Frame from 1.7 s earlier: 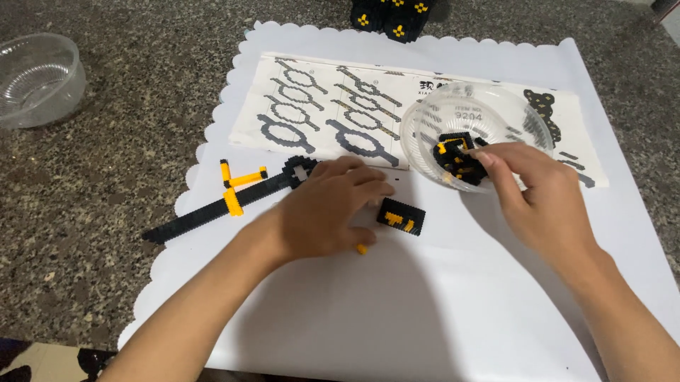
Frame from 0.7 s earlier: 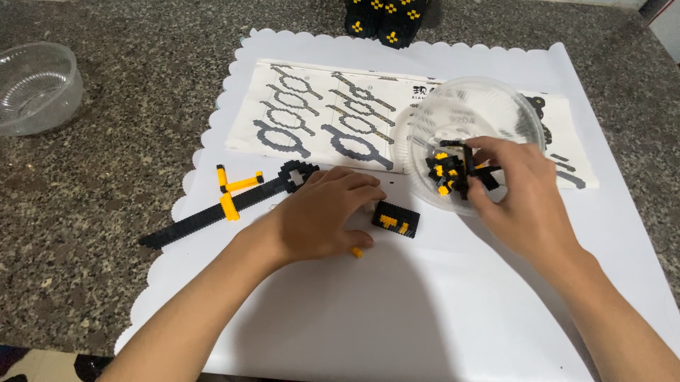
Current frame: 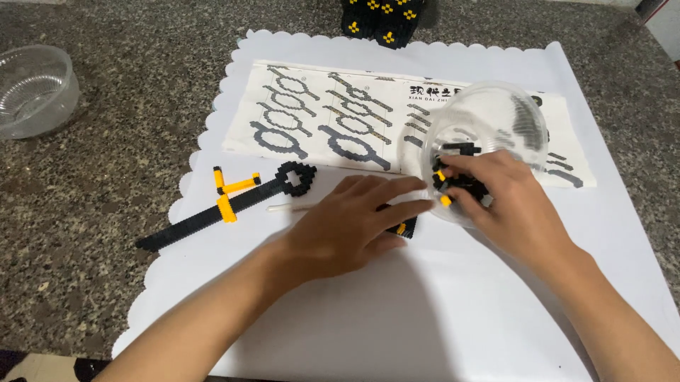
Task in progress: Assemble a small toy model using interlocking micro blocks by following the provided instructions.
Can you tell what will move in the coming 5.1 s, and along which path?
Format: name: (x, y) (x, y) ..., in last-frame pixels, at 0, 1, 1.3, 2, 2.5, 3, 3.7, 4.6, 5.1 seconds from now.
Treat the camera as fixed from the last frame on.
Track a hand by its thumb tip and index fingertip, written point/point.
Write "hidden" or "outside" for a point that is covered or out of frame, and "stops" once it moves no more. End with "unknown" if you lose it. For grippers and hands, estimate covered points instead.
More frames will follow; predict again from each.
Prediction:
clear plastic bowl of blocks: (484, 151) (468, 137) stops
black and yellow rectangular block assembly: (402, 226) (402, 226) (390, 214) (382, 215) stops
tiny black block: hidden hidden (419, 219) (408, 224) stops
left hand: (403, 241)/(433, 201) (396, 229)/(422, 196) (382, 221)/(391, 215) (383, 219)/(384, 218) stops
right hand: (453, 192)/(443, 162) (448, 192)/(442, 189) (423, 224)/(421, 222) (416, 227)/(412, 216) (423, 225)/(417, 215) (422, 224)/(415, 226) stops

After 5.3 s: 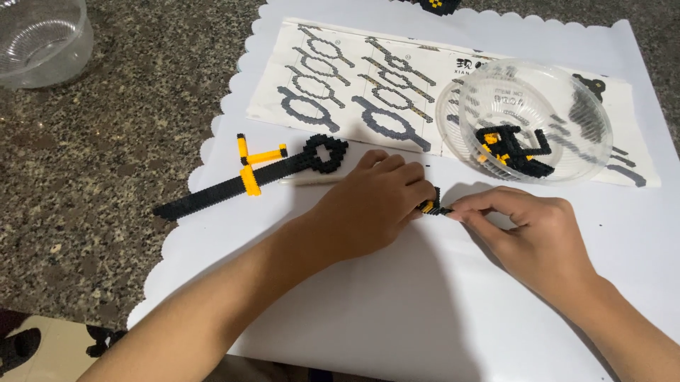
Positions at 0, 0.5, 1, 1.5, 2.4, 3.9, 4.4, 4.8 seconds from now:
black and yellow rectangular block assembly: (430, 203) (431, 202) (431, 203) (430, 203) (433, 196) (456, 217) stops
white T-shaped block tool: (313, 180) (313, 180) (313, 180) (313, 180) (372, 174) (433, 186) (432, 192) (435, 181)
left hand: (418, 202)/(418, 203) (414, 202)/(418, 204) (415, 202)/(419, 203) (414, 202)/(418, 206) (351, 186)/(351, 177) (424, 194)/(428, 187) (421, 198)/(415, 194) (416, 189)/(414, 182)
right hand: (466, 214)/(457, 213) (462, 216)/(454, 214) (461, 217)/(454, 217) (458, 218)/(450, 217) (438, 247)/(437, 210) (450, 221)/(460, 210) (454, 222)/(463, 214) (456, 219)/(466, 209)

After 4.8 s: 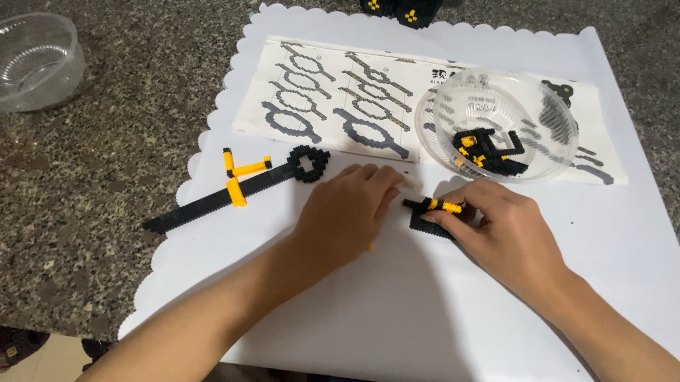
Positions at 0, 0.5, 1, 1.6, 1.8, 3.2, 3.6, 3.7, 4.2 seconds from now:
white T-shaped block tool: (408, 183) (323, 203) stops
black U-shaped block frame: (508, 146) (508, 146) (508, 146) (520, 141) (532, 129) (478, 155) (474, 157) (471, 159) (474, 165)
left hand: (393, 191)/(392, 185) (392, 182)/(435, 137) (367, 198)/(455, 155) (385, 193)/(453, 169) (424, 190)/(453, 156) (445, 184)/(454, 180) (446, 188)/(452, 186) (443, 188)/(448, 182) (439, 186)/(443, 187)
right hand: (431, 217)/(441, 208) (545, 134)/(544, 119) (514, 152)/(525, 140) (529, 132)/(542, 125) (550, 120)/(569, 114) (475, 192)/(464, 156) (472, 195)/(464, 160) (472, 198)/(473, 158) (466, 203)/(471, 172)

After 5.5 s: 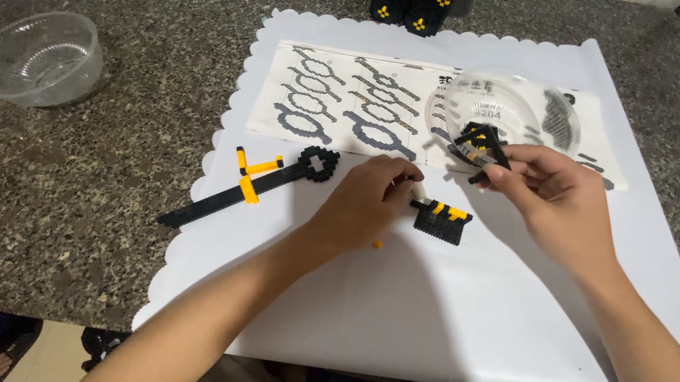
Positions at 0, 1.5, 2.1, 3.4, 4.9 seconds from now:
black and yellow rectangular block assembly: (442, 222) (466, 193) (453, 200) (455, 200) (439, 222)
white T-shaped block tool: (416, 191) (416, 191) (416, 191) (416, 191) (402, 176)
black U-shaped block frame: (492, 151) hidden hidden hidden (445, 176)
left hand: (404, 183)/(418, 185) (434, 190)/(427, 177) (432, 192)/(431, 190) (434, 191)/(433, 187) (394, 179)/(388, 175)
right hand: (492, 171)/(496, 156) (461, 199)/(459, 171) (447, 209)/(446, 184) (449, 212)/(448, 184) (433, 222)/(429, 207)

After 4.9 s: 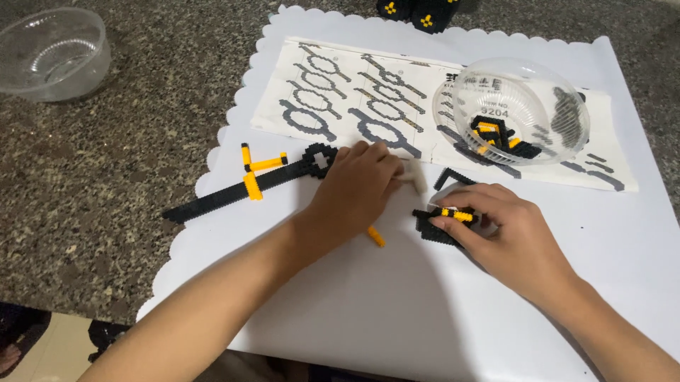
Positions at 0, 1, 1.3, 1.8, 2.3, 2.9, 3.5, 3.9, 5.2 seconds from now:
white T-shaped block tool: (408, 176) (434, 206) (433, 210) (430, 194) (409, 184) (329, 178) stops
black U-shaped block frame: (452, 176) (452, 176) (452, 176) (451, 182) (459, 185) (460, 183) (452, 191) (459, 199) (459, 205)
left hand: (400, 179)/(393, 175) (425, 205)/(419, 216) (424, 214)/(423, 225) (422, 200)/(426, 199) (400, 188)/(399, 185) (438, 201)/(448, 173) (431, 190)/(440, 172) (449, 195)/(457, 186) (441, 178)/(453, 195)
right hand: (439, 223)/(435, 208) (449, 216)/(442, 213) (450, 215)/(438, 208) (463, 197)/(455, 196) (470, 193)/(468, 175) (462, 198)/(484, 158) (517, 159)/(514, 138) (471, 198)/(455, 173) (471, 197)/(459, 178)

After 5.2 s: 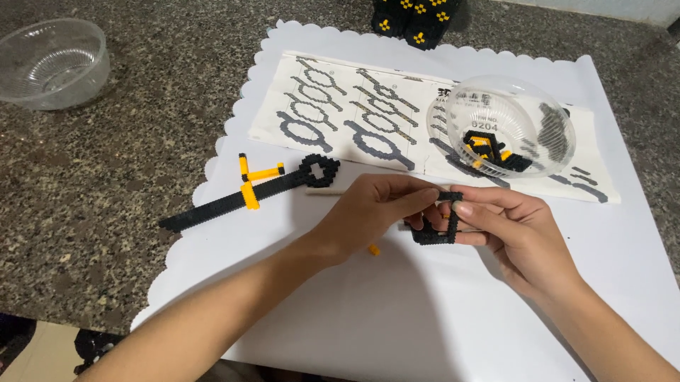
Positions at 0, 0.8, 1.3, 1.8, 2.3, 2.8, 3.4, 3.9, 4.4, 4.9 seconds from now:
black and yellow rectangular block assembly: (430, 230) (430, 230) (430, 230) (430, 230) (430, 230) (430, 230) (430, 230) (451, 224) (449, 229) (450, 219)
black U-shaped block frame: (452, 219) (450, 219) (457, 226) (451, 213) (460, 207) (472, 210) (501, 199) hidden hidden hidden
left hand: (434, 193)/(446, 209) (433, 199)/(442, 190) (427, 193)/(429, 180) (447, 216)/(449, 196) (446, 202)/(452, 196) (447, 208)/(455, 202) (420, 195)/(424, 192) (414, 206)/(420, 203) (409, 205)/(421, 196) (417, 205)/(424, 196)
right hand: (463, 210)/(451, 191) (462, 211)/(450, 192) (468, 216)/(456, 192) (455, 222)/(455, 194) (463, 218)/(467, 189) (469, 215)/(486, 189) (495, 203)/(481, 195) (451, 234)/(439, 200) (441, 237)/(437, 205) (442, 230)/(446, 210)

